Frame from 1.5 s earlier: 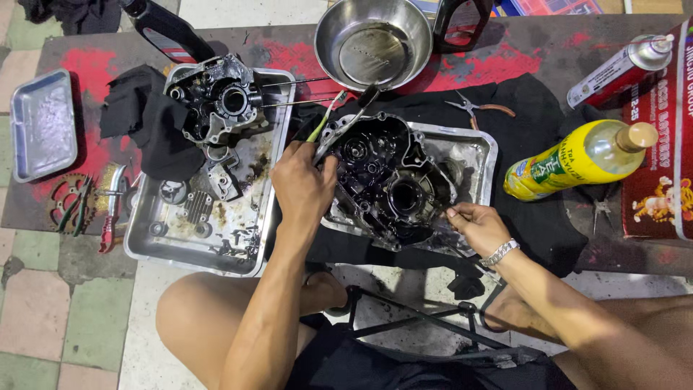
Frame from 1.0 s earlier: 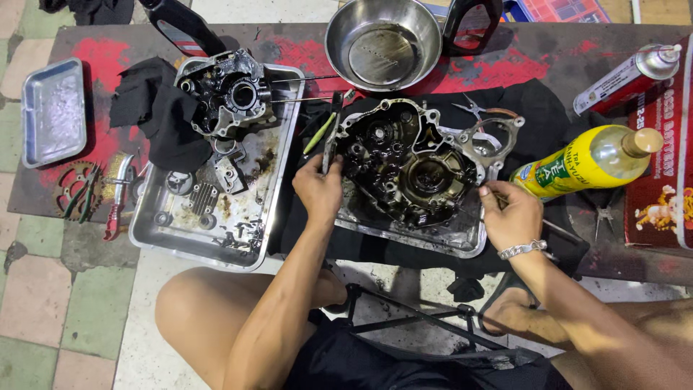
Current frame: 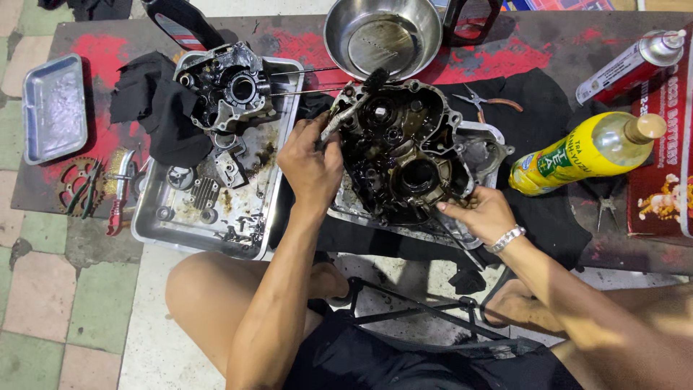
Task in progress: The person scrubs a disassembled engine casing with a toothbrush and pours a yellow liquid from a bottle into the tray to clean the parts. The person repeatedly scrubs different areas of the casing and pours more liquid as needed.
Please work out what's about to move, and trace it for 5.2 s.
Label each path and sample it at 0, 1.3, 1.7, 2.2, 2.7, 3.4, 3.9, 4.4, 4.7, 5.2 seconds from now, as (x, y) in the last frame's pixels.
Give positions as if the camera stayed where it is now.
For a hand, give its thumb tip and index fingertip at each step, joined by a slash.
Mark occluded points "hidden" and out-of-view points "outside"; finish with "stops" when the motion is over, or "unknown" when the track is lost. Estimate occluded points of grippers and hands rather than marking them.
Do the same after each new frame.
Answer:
oily engine casing half with long studs: (403, 154) (404, 150) (402, 153) (403, 153) (409, 157) (414, 160) (426, 156) (428, 153) (435, 150) (434, 151)
dirty white toothbrush with blackened bristles: (351, 105) (323, 122) (321, 123) (321, 122) (328, 140) (332, 154) (334, 181) (365, 183) (382, 173) (389, 171)
left hand: (332, 134)/(325, 112) (340, 147)/(341, 142) (338, 147)/(340, 140) (338, 147)/(341, 140) (337, 166)/(335, 168) (346, 172)/(339, 175) (333, 194)/(323, 188) (353, 203)/(348, 190) (376, 198)/(381, 177) (383, 196)/(388, 171)
right hand: (442, 207)/(447, 205) (474, 178)/(482, 180) (470, 180)/(480, 179) (471, 183)/(483, 183) (466, 182)/(479, 172) (467, 178)/(482, 164) (486, 174)/(486, 169) (473, 188)/(500, 152) (470, 181)/(495, 140) (470, 181)/(497, 145)

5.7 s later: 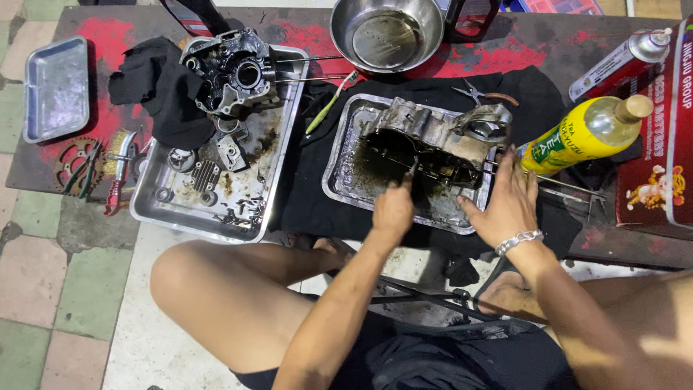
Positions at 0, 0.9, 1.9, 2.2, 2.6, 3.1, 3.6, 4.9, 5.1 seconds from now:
dirty white toothbrush with blackened bristles: (413, 169) (400, 169) (410, 177) (406, 176) (419, 182) (426, 185) (435, 190) (437, 182) (437, 182)
left hand: (403, 196)/(408, 177) (388, 196)/(394, 173) (402, 209)/(404, 181) (398, 215)/(402, 193) (408, 215)/(412, 189) (418, 212)/(416, 189) (431, 214)/(434, 199) (432, 210)/(429, 201) (428, 213)/(425, 199)
right hand: (461, 199)/(513, 149) (447, 216)/(476, 171) (448, 215)/(472, 171) (448, 215)/(473, 172) (449, 215)/(472, 171) (452, 211)/(471, 171) (459, 211)/(469, 173) (470, 213)/(471, 185) (465, 214)/(469, 186)

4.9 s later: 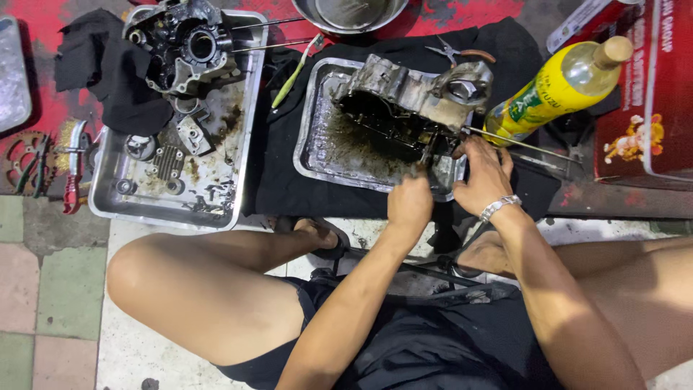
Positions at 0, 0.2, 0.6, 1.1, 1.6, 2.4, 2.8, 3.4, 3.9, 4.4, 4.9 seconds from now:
dirty white toothbrush with blackened bristles: (426, 155) (426, 155) (412, 156) (425, 160) (421, 153) (381, 141) (358, 137) (351, 128) (348, 131) (362, 126) (378, 130)
left hand: (421, 184)/(418, 175) (418, 187)/(414, 173) (405, 182)/(407, 158) (415, 196)/(418, 166) (409, 188)/(416, 171) (366, 166)/(375, 147) (350, 163)/(356, 141) (342, 150)/(348, 138) (337, 160)/(341, 149) (355, 153)/(358, 147) (366, 157)/(374, 144)
right hand: (460, 185)/(460, 156) (455, 186)/(457, 157) (455, 186)/(457, 159) (453, 185)/(457, 158) (451, 185)/(457, 159) (450, 187)/(457, 156) (450, 188)/(457, 158) (446, 190)/(458, 153) (442, 193)/(456, 155) stops

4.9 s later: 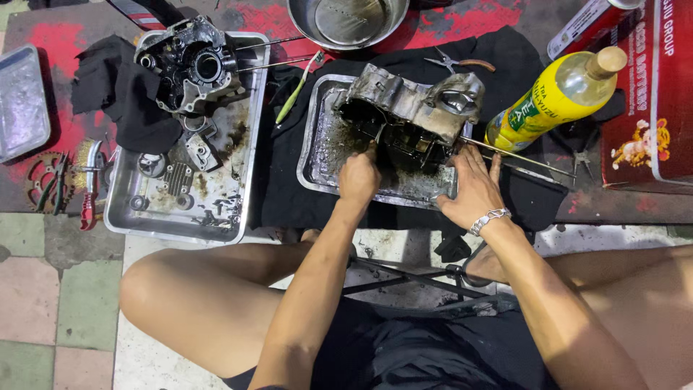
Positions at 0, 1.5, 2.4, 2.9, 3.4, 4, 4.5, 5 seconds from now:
dirty white toothbrush with blackened bristles: (377, 138) (392, 147) (390, 149) (394, 147) (406, 145) (396, 166) (398, 141) (408, 164)
left hand: (366, 164)/(373, 152) (376, 185)/(382, 158) (379, 186)/(387, 160) (380, 182)/(389, 152) (396, 177)/(402, 157) (388, 166)/(399, 154) (388, 173)/(390, 150) (400, 166)/(409, 160)

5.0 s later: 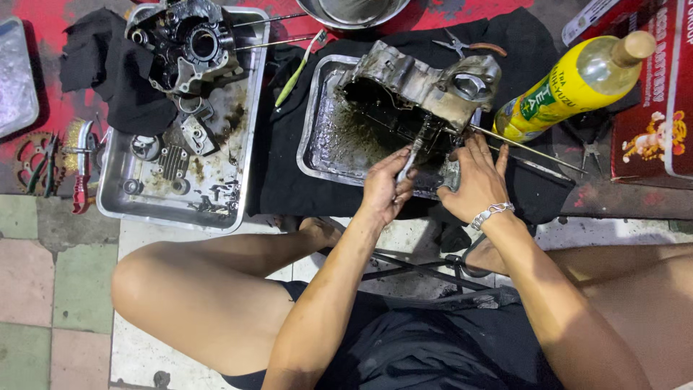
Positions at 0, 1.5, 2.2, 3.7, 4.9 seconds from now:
oily engine casing half with long studs: (418, 92) (418, 92) (418, 92) (418, 92) (398, 136)
dirty white toothbrush with blackened bristles: (412, 155) (391, 138) (385, 141) (349, 125) (346, 85)
left hand: (403, 157)/(412, 150) (381, 173)/(383, 144) (377, 173)/(374, 159) (341, 150)/(343, 140) (340, 109)/(329, 105)
right hand: (441, 190)/(456, 158) (440, 190)/(452, 160) (439, 190)/(452, 160) (439, 187)/(454, 153) (438, 177)/(457, 155)

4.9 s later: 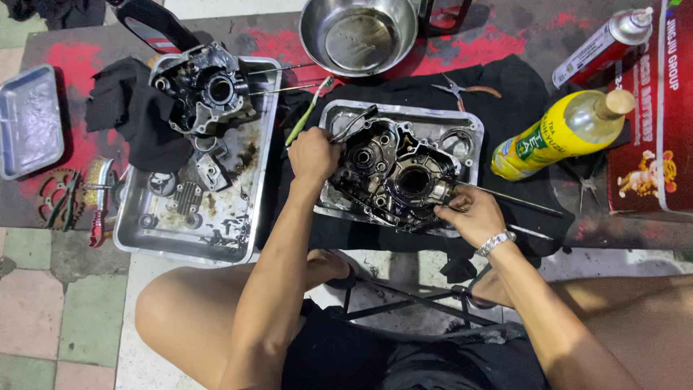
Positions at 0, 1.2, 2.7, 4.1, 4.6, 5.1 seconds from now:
oily engine casing half with long studs: (398, 173) (399, 180) (399, 155) (415, 157) (400, 155) (397, 148)
dirty white toothbrush with blackened bristles: (349, 126) (433, 187) (424, 192) (447, 195) (441, 189) (428, 179)
left hand: (343, 147)/(332, 143) (416, 201)/(407, 203) (388, 131)/(393, 106) (379, 172)/(364, 116) (369, 169)/(360, 119) (377, 171)/(360, 120)
right hand: (438, 211)/(454, 190) (443, 211)/(442, 205) (440, 216)/(440, 207) (451, 217)/(463, 214) (449, 218)/(449, 195) (449, 204)/(438, 181)

